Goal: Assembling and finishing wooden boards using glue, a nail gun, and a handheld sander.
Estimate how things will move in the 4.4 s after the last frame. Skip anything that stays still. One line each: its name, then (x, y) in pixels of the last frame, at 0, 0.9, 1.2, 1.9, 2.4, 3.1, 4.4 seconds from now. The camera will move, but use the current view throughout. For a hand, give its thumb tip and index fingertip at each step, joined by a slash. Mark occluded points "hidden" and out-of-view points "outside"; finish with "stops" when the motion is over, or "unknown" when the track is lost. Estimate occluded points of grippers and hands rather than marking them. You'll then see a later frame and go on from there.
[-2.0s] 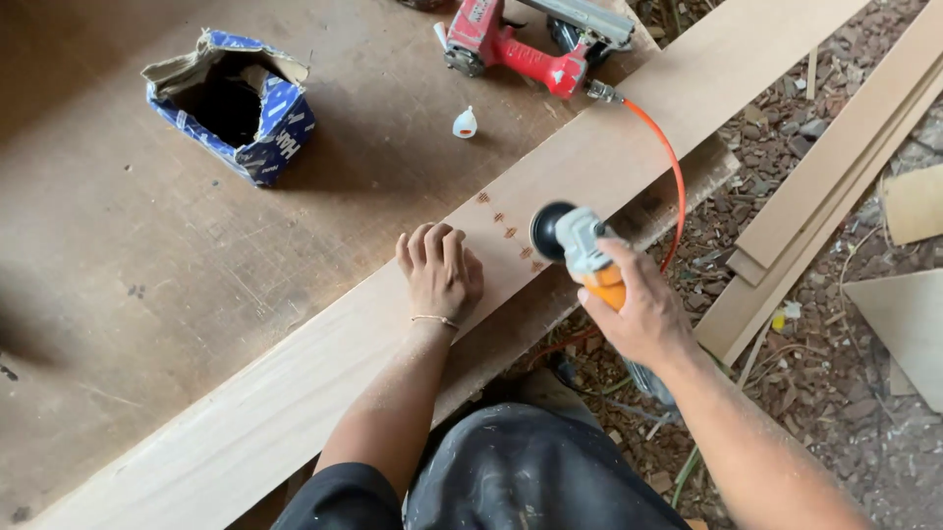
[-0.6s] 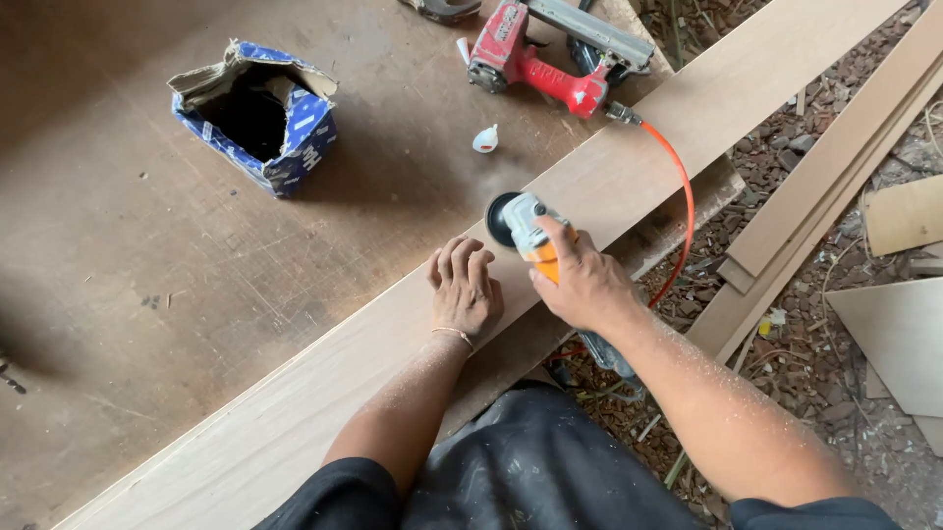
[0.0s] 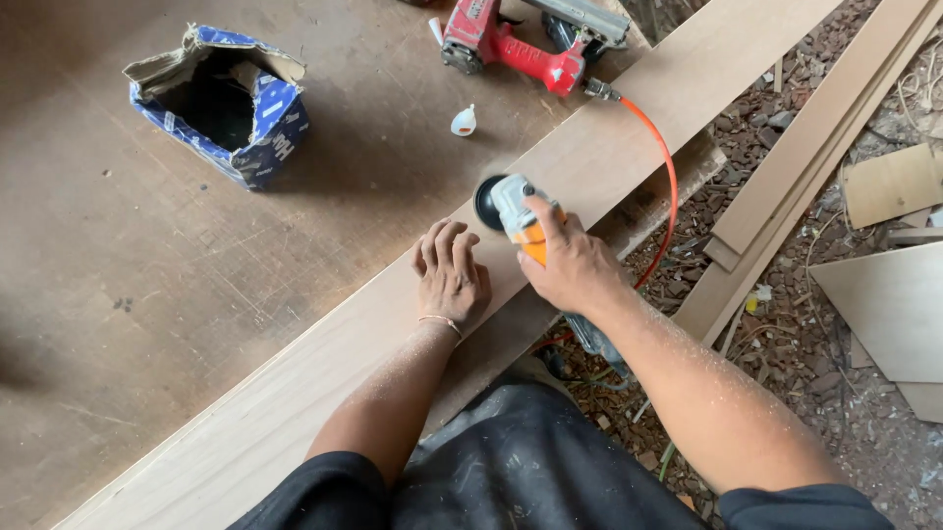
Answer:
orange and grey handheld sander: (541, 249) (581, 289) (573, 292) (542, 228) (567, 300) (532, 241) (631, 274)
left hand: (470, 267)/(474, 235) (467, 268)/(473, 236) (468, 268)/(474, 235) (485, 260)/(465, 224) (488, 257)/(472, 223) (542, 527)/outside (451, 355)/(415, 254)
right hand: (524, 255)/(534, 196) (565, 302)/(586, 245) (556, 304)/(580, 247) (527, 244)/(540, 184) (559, 307)/(576, 253) (519, 262)/(531, 197) (619, 279)/(664, 230)

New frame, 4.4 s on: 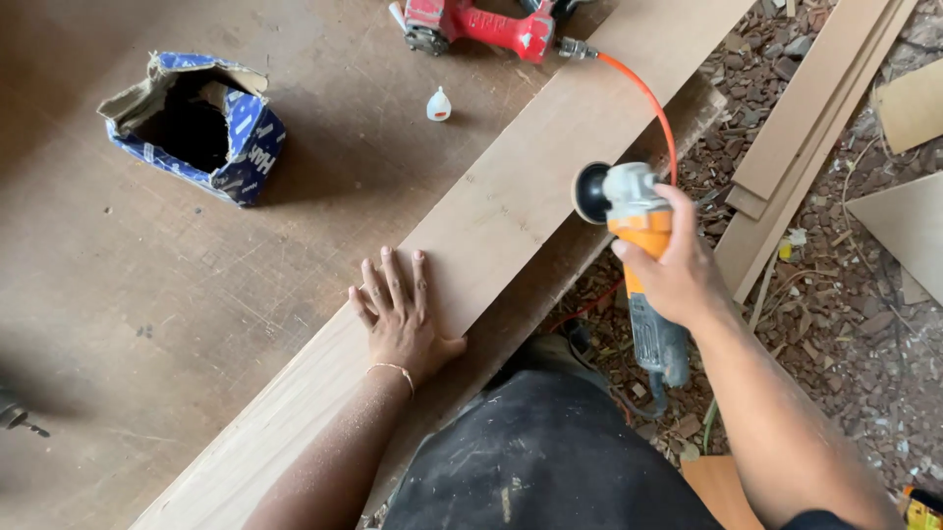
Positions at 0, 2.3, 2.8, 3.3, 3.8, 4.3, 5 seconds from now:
orange and grey handheld sander: (642, 244) (597, 298) stops
long spliced plywood board: (508, 216) (396, 139) (422, 229) (483, 193) (510, 229) (512, 221) (512, 233)
right hand: (625, 253)/(667, 196) (595, 323)/(599, 314) (650, 250)/(669, 224) (557, 260)/(464, 203) (585, 283)/(525, 245) (592, 159)/(584, 134) (557, 184)/(565, 136)

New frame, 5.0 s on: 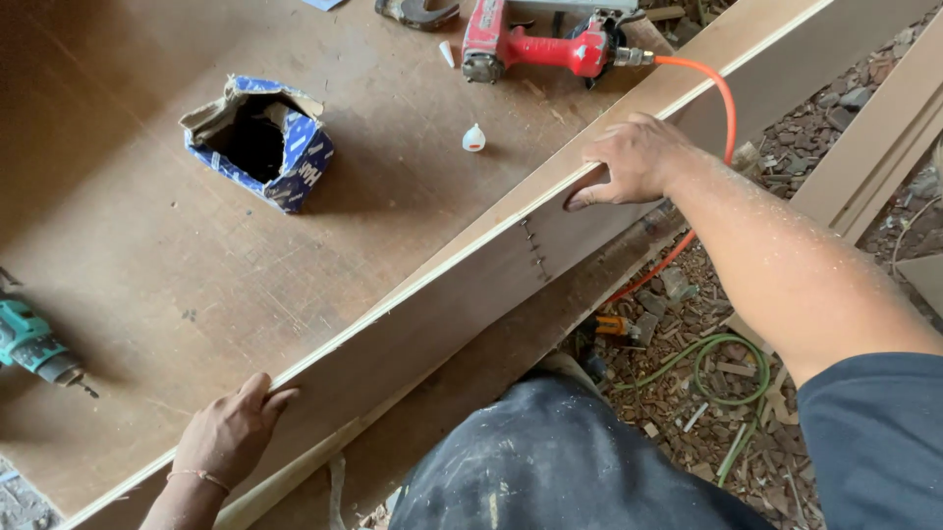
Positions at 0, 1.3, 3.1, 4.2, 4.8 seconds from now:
orange and grey handheld sander: (613, 327) (613, 327) (662, 365) (644, 278) (582, 266)
long spliced plywood board: (533, 247) (522, 244) (414, 114) (414, 114) (548, 221)
left hand: (289, 394)/(260, 401) (386, 354)/(355, 309) unknown
right hand: (574, 207)/(587, 164) (524, 231)/(519, 174) (657, 370)/(644, 364) (623, 272)/(676, 230) (563, 274)/(596, 213)

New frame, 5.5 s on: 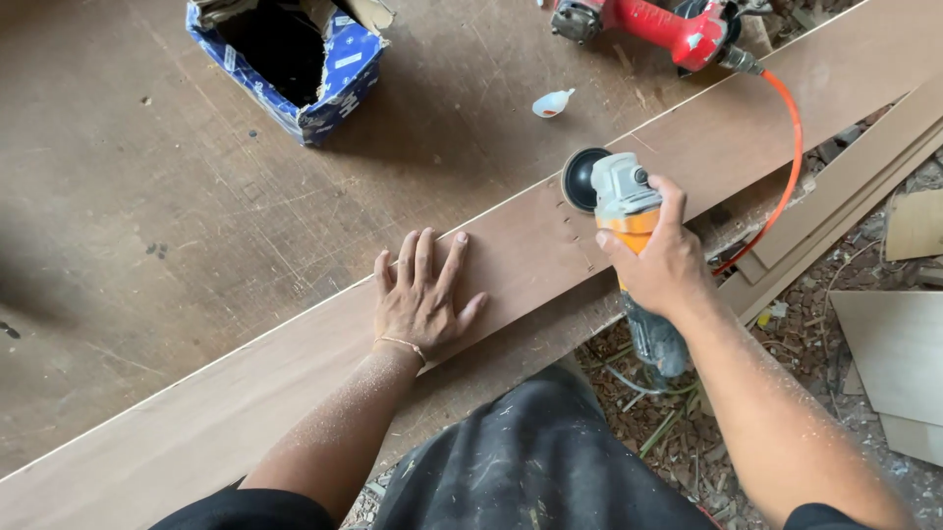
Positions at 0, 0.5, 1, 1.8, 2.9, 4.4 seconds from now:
orange and grey handheld sander: (634, 240) (603, 262) (629, 304) (618, 242) (626, 317) (727, 413)
long spliced plywood board: (572, 228) (556, 233) (570, 222) (565, 226) (559, 218) (542, 205)
right hand: (597, 243)/(645, 182) (579, 271)/(620, 205) (606, 311)/(653, 254) (589, 252)/(638, 194) (604, 325)/(655, 268) (760, 406)/(789, 386)

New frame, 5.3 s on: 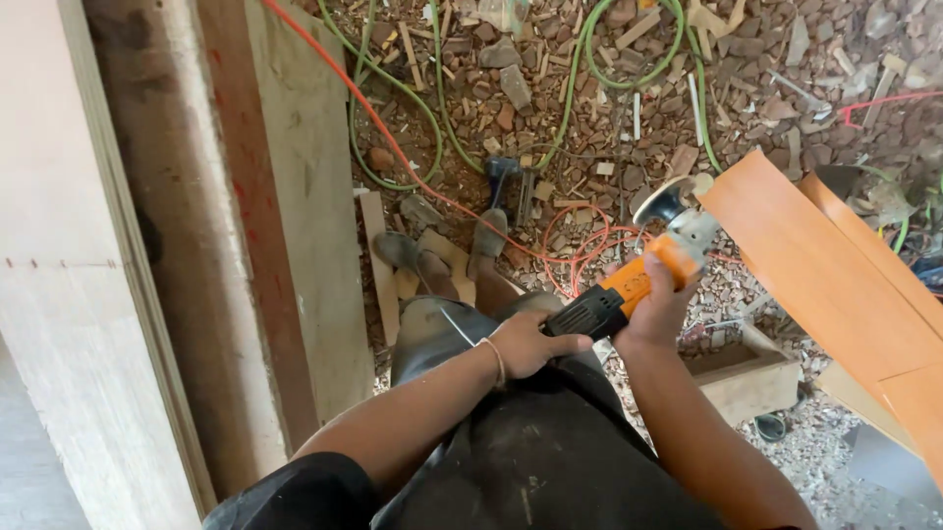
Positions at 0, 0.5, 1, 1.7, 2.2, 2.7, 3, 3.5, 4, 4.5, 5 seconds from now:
orange and grey handheld sander: (637, 280) (605, 269) (604, 275) (682, 157) (661, 167) (666, 157) stops
blue nail gun: (502, 180) (502, 180) (502, 180) (502, 180) (504, 188) (560, 150) (479, 138) outside outside outside outside
orange air hose: (390, 140) (390, 140) (390, 140) (390, 140) (390, 140) (390, 140) (390, 140) (390, 140) (221, 70) (47, 50) (148, 128)
left hand: (587, 347)/(568, 343) (578, 351)/(546, 339) (468, 218)/(470, 210) (477, 208)/(475, 196) (514, 194)/(486, 188) (566, 160)/(546, 148) (500, 160)/(494, 172) (10, 470)/(29, 416) outside outside outside
right hand: (648, 258)/(659, 245) (593, 263)/(592, 258) (607, 283)/(594, 289) (693, 174)/(680, 165) (652, 212)/(647, 211) (521, 202)/(550, 184) (515, 261)/(534, 221) outside outside outside outside

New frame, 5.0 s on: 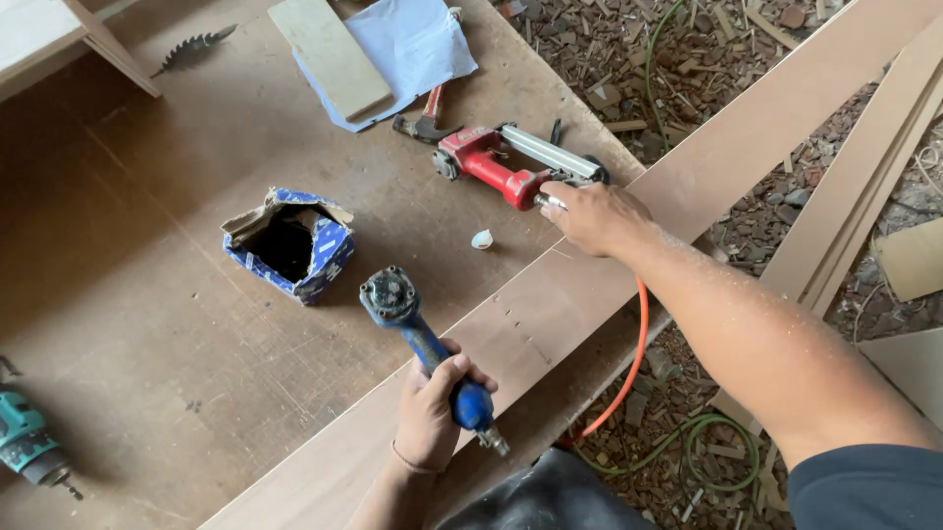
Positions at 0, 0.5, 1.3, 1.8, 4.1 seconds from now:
blue nail gun: (427, 350) (454, 301) (588, 247) (692, 335) outside
red nail gun: (494, 168) (503, 188) (503, 188) (503, 188) hidden
orange air hose: (642, 331) (633, 467) (596, 461) (627, 481) (627, 481)
left hand: (459, 357)/(459, 347) (498, 299)/(491, 301) (634, 281)/(612, 273) (670, 288)/(632, 267) (717, 395)/(706, 380)
right hand: (546, 209)/(545, 187) (582, 376)/(582, 347) (646, 368)/(635, 392) (675, 361)/(680, 359) outside

